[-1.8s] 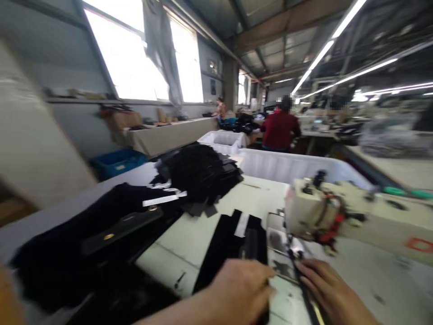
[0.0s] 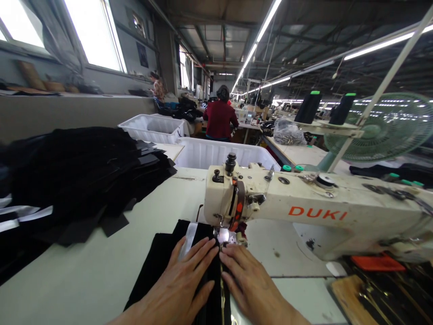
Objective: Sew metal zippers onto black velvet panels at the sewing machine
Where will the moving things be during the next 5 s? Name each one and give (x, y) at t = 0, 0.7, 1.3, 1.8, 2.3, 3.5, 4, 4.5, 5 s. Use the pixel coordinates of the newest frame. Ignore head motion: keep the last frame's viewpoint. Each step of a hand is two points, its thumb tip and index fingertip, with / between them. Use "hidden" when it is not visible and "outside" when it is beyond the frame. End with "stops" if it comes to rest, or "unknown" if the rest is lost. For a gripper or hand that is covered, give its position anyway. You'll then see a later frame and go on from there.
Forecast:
black velvet panel with leather tab and white label: (175, 271) (179, 260) (177, 278) (162, 299) (161, 300) (175, 266) (173, 253) (176, 257) (173, 260)
gold metal zipper on black tape: (224, 293) (221, 286) (222, 310) (226, 299) (221, 308) (221, 273) (219, 270) (220, 283) (218, 277)
left hand: (209, 281)/(221, 249) (209, 268)/(220, 242) (211, 312)/(222, 263) (179, 324)/(198, 288) outside outside/(230, 316) (208, 315)/(235, 278) outside/(231, 284) outside/(234, 292)
right hand: (226, 274)/(217, 257) (224, 264)/(217, 245) (237, 284)/(222, 262) outside outside (222, 283)/(211, 267) (232, 246)/(223, 243) (231, 240)/(228, 239) (228, 235)/(230, 234)

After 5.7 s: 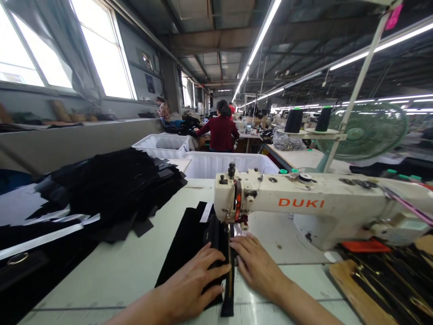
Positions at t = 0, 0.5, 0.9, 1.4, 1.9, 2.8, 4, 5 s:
black velvet panel with leather tab and white label: (191, 248) (195, 244) (193, 239) (194, 243) (194, 245) (195, 243) (197, 224) (198, 215)
gold metal zipper on black tape: (230, 266) (231, 262) (230, 255) (231, 261) (231, 265) (230, 259) (229, 237) (229, 229)
left hand: (221, 291)/(239, 270) (221, 291)/(238, 269) (223, 291)/(236, 262) (220, 292)/(238, 267) (219, 289)/(237, 269) (220, 288)/(238, 267) (220, 256)/(232, 248) (218, 243)/(232, 239)

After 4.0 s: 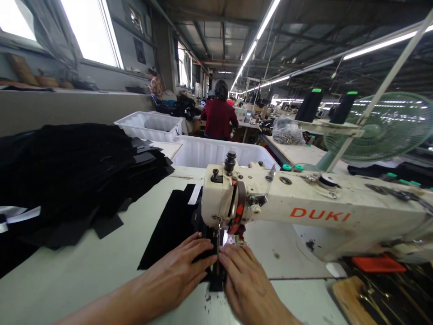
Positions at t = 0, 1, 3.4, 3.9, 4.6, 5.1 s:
black velvet panel with leather tab and white label: (177, 226) (180, 214) (272, 311) (267, 284) (263, 277) (259, 272)
gold metal zipper on black tape: (218, 244) (218, 233) (215, 308) (221, 294) (217, 289) (215, 285)
plain black velvet panel: hidden hidden (123, 303) (165, 293) (165, 284) (167, 276)
left hand: (205, 270)/(221, 259) (203, 251)/(221, 246) (184, 252)/(174, 269) (209, 299)/(220, 263) (207, 296)/(222, 261) (205, 280)/(222, 251)
right hand: (232, 274)/(216, 254) (233, 269)/(216, 247) (226, 291)/(217, 265) (225, 287)/(214, 262) (227, 286)/(216, 257) (225, 271)/(217, 246)

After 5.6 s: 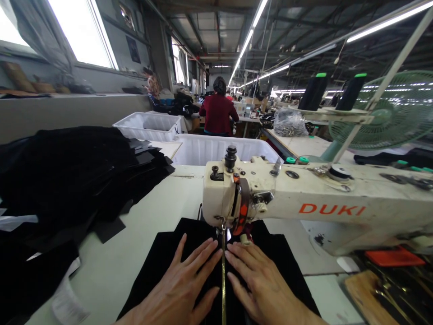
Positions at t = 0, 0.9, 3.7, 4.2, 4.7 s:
black velvet panel with leather tab and white label: (271, 269) (267, 262) (269, 285) (288, 312) (283, 316)
gold metal zipper on black tape: (224, 280) (224, 276) (223, 289) (228, 303) (225, 299)
plain black velvet panel: (175, 275) (175, 270) (168, 316) (170, 289) (166, 293)
left hand: (213, 286)/(227, 252) (213, 273)/(226, 243) outside outside outside
right hand: (232, 273)/(222, 255) (232, 258)/(221, 244) outside/(205, 306) outside outside

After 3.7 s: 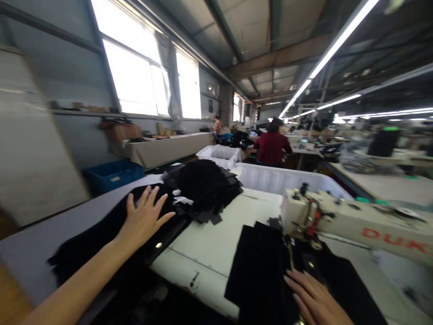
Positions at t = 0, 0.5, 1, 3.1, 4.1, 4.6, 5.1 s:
black velvet panel with leather tab and white label: (333, 284) (351, 308) (346, 303) (331, 274) (327, 259) (329, 262) (327, 258)
gold metal zipper on black tape: (293, 275) (299, 281) (297, 276) (291, 254) (288, 244) stops
plain black velvet panel: (256, 275) (253, 264) (250, 265) (254, 249) (255, 232) stops
left hand: (174, 213)/(170, 199) (284, 317)/(299, 301) (280, 318)/(303, 308) (285, 284)/(299, 273) (279, 260)/(292, 252) stops
right hand: (291, 298)/(280, 280) outside/(304, 300) outside/(293, 297) (296, 282)/(291, 279) (296, 258)/(293, 245) (295, 251)/(291, 245) (297, 244)/(294, 241)

